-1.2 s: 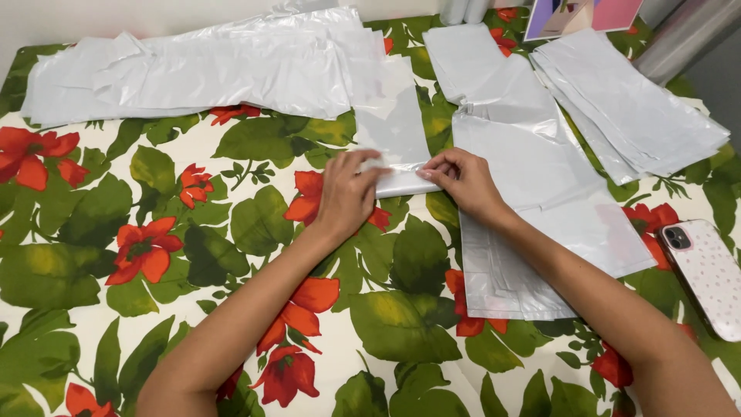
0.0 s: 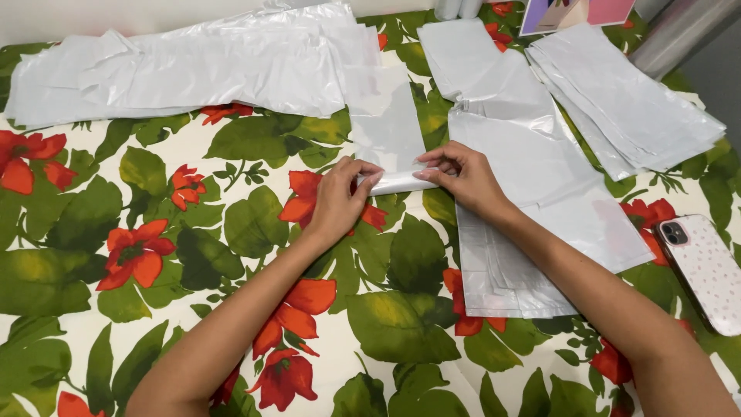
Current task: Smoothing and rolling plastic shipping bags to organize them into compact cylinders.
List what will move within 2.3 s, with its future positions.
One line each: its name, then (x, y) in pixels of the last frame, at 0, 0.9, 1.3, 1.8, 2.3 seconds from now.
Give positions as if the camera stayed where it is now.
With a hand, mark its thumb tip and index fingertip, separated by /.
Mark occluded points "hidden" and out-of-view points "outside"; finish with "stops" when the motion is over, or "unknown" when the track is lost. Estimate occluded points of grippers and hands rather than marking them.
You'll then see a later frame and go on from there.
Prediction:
left hand: (376, 179)/(377, 175) (386, 200)/(391, 182) (382, 187)/(388, 175) stops
right hand: (419, 177)/(420, 160) (413, 190)/(408, 177) (417, 180)/(418, 156) (419, 174)/(420, 155) (409, 192)/(403, 185)

